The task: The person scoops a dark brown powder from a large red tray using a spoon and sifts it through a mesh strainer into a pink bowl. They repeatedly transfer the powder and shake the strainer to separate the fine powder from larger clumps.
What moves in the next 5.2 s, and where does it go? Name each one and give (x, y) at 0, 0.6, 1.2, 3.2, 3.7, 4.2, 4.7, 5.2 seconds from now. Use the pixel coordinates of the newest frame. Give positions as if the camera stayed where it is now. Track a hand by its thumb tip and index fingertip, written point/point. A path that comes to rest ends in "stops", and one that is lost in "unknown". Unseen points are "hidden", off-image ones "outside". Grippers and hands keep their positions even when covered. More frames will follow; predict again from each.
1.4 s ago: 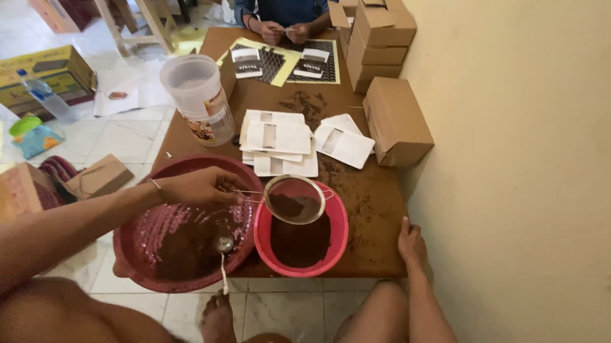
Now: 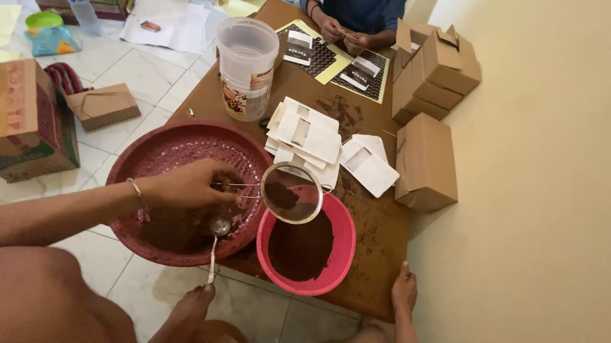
metal mesh strainer: (291, 192) (288, 223) (306, 199) (340, 209) (383, 192) (377, 195) (356, 203) (348, 189)
left hand: (235, 203)/(243, 189) (232, 236)/(244, 216) (252, 222)/(259, 207) (278, 217)/(288, 204) (323, 196)/(332, 185) (321, 177)/(329, 171) (303, 167)/(311, 167) (280, 178)/(293, 174)

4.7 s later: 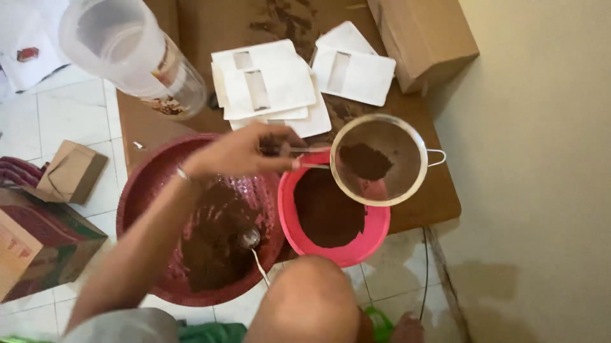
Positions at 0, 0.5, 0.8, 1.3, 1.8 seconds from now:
metal mesh strainer: (378, 160) (359, 149) (323, 155) (307, 157) (320, 182)
left hand: (295, 164)/(303, 147) (281, 191)/(289, 169) (260, 213)/(263, 186) (249, 224)/(250, 200) (253, 237)/(257, 213)
right hand: (382, 309)/(400, 310) (342, 243)/(342, 224) (433, 245)/(445, 239) (436, 164)/(450, 164) (457, 144)/(472, 139)

